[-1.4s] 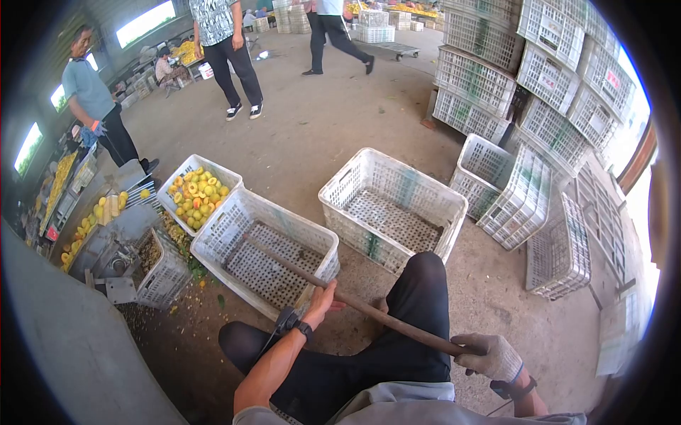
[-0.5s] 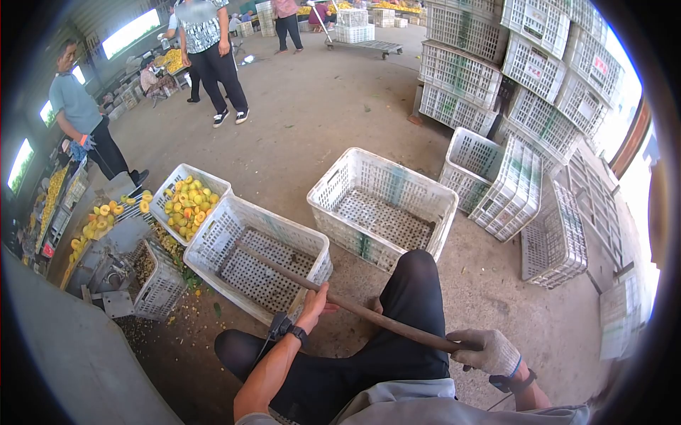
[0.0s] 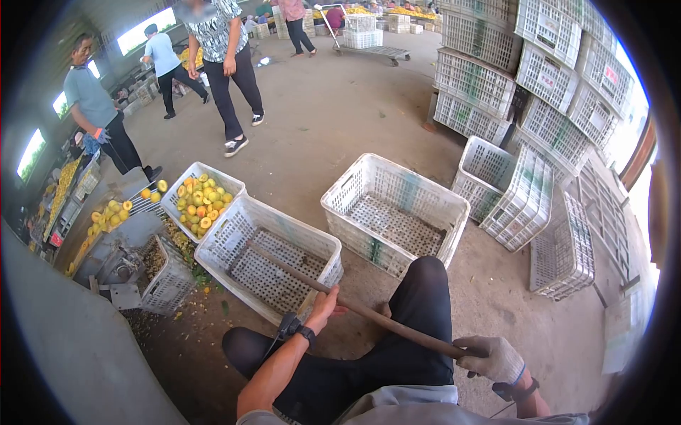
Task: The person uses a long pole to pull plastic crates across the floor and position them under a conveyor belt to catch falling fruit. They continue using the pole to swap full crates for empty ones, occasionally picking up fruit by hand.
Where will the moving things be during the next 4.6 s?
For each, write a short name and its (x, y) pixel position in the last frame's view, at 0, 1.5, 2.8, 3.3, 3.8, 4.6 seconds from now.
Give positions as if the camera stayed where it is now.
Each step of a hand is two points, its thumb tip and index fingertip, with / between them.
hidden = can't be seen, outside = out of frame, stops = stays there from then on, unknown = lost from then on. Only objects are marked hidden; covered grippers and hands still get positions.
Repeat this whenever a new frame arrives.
long wooden pole: (359, 308) (338, 308) (326, 312) (327, 310) (338, 310) (340, 311)
white plastic crate: (269, 261) (264, 263) (252, 264) stops
left hand: (336, 285)/(332, 292) (311, 304)/(305, 303) (274, 317)/(274, 314) (290, 304)/(285, 292) (322, 309)/(327, 293) (321, 309)/(325, 299)
right hand: (465, 363)/(460, 346) (458, 368)/(456, 351) (437, 375)/(432, 353) (433, 374)/(431, 350) (428, 377)/(429, 352) (427, 377)/(429, 351)

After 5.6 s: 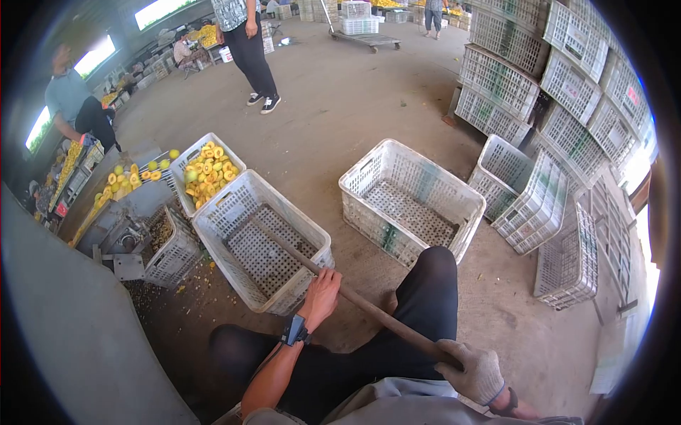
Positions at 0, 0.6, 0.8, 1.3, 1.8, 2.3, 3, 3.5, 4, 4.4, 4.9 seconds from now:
long wooden pole: (349, 294) (348, 294) (349, 294) (349, 294) (349, 294) (349, 295) (354, 294) (369, 304) stops

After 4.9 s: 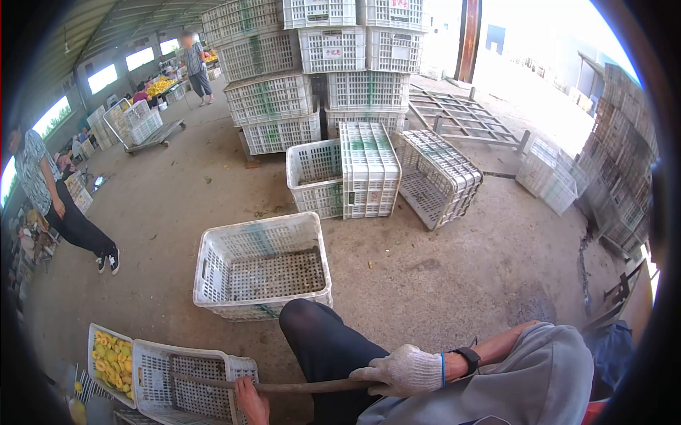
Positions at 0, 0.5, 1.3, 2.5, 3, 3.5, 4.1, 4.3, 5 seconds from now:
long wooden pole: (280, 388) (281, 388) (280, 388) (255, 393) (256, 393) (255, 392) (242, 394) (235, 390) (192, 370)
white plastic crate: (194, 386) (194, 386) (194, 386) (194, 386) (194, 386) (194, 386) (195, 384) (196, 383) (169, 378)
right hand: (372, 393)/(354, 376) (373, 393)/(354, 376) (372, 393)/(353, 376) (371, 395)/(351, 381) (372, 395)/(353, 379) (371, 396)/(351, 380) (371, 385)/(352, 372) (367, 385)/(347, 370) (275, 359)/(254, 348)

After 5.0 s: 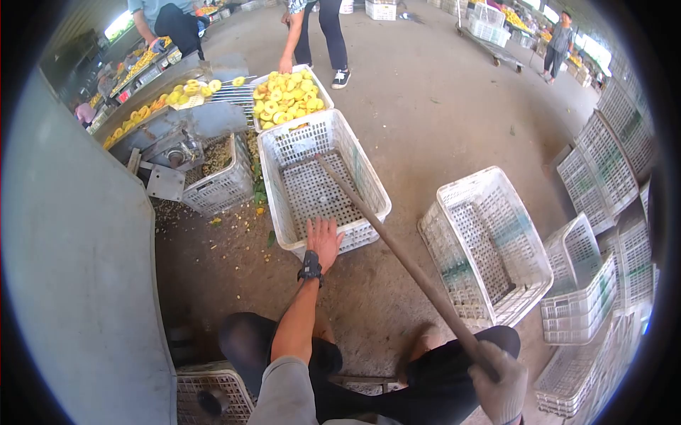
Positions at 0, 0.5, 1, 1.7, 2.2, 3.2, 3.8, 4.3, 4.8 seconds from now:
long wooden pole: (402, 257) (365, 178) (359, 168) (451, 168) (545, 212) (566, 232) (562, 215) (561, 217) (564, 221)
white plastic crate: (322, 181) (298, 144) (290, 138) (322, 130) stops
white plastic crate: (485, 249) (485, 249) (485, 249) (485, 249) (485, 249) (488, 248) (462, 251) (411, 239) (341, 228)
left hand: (343, 234)/(331, 218) (368, 267)/(362, 256) (390, 271)/(387, 267) (428, 265)/(422, 255) (477, 308)/(483, 284) (469, 331)/(470, 323) (417, 323)/(416, 313) (372, 322)/(366, 313) (319, 305)/(308, 300)
right hand: (476, 372)/(482, 345) (425, 240)/(425, 221) (421, 228)/(423, 210) (506, 278)/(499, 261) (528, 256)/(518, 260) (553, 249)/(546, 251) (548, 243)/(542, 244) stops

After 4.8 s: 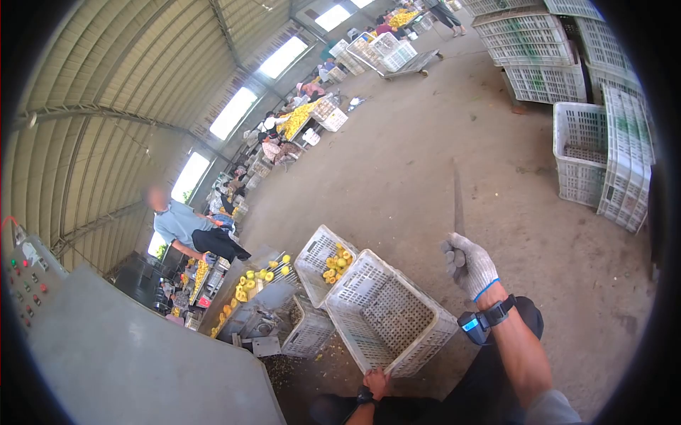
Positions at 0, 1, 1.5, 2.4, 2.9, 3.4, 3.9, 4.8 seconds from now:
long wooden pole: (459, 204) (446, 214) (431, 224) (424, 249) (418, 256) (419, 258) (420, 257) (423, 251)
left hand: (392, 372)/(383, 373) (405, 336)/(400, 329) (430, 316)/(421, 301) (405, 316)/(400, 300) (416, 316)/(406, 300) stops
right hand: (454, 235)/(451, 240) (445, 242)/(440, 251) (430, 258)/(426, 267) (398, 303)/(405, 307) (413, 308)/(414, 309) (408, 308)/(413, 311) stops

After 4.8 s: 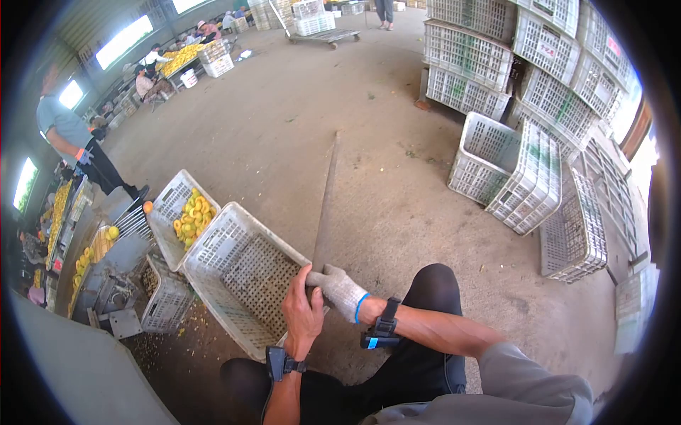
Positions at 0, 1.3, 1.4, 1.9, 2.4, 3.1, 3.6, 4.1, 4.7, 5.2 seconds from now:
long wooden pole: (327, 204) (322, 206) (321, 205) (318, 206) (317, 212) (310, 219) (279, 253) (300, 278) (349, 305) (334, 328)
left hand: (318, 287)/(307, 266) (317, 288)/(307, 267) (319, 287)/(306, 267) (319, 288)/(305, 268) (318, 289)/(304, 267) (298, 291)/(300, 267) (312, 273)/(331, 273) (287, 262)/(312, 256) (344, 295)/(366, 304) (334, 315)/(364, 328)
right hand: (305, 274)/(304, 278) (306, 274)/(306, 279) (305, 273)/(307, 278) (308, 275)/(307, 280) (308, 277)/(306, 277) (304, 286)/(303, 290) (334, 312)/(331, 304) (455, 392)/(443, 361) (554, 351)/(546, 331) (478, 376)/(472, 360)

